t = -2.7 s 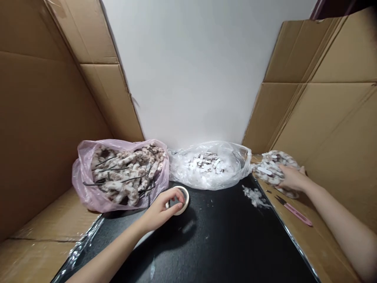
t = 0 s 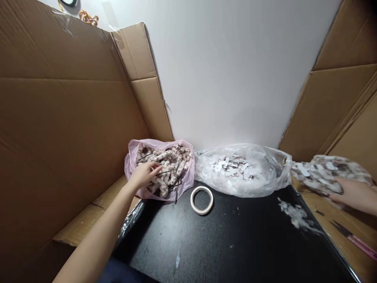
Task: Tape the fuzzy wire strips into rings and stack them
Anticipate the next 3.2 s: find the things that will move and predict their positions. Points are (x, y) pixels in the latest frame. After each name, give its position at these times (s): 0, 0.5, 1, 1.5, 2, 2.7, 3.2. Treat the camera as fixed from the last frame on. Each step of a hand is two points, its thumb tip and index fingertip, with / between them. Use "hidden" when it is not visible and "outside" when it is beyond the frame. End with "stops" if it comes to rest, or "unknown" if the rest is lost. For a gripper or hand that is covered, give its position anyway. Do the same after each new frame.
stack of fuzzy rings: (333, 176) (335, 177) (342, 179) stops
white and brown fuzzy wire strip: hidden hidden hidden (209, 145) (219, 183) (225, 204) (225, 210)
left hand: (159, 167)/(158, 169) (146, 182)/(153, 176) unknown

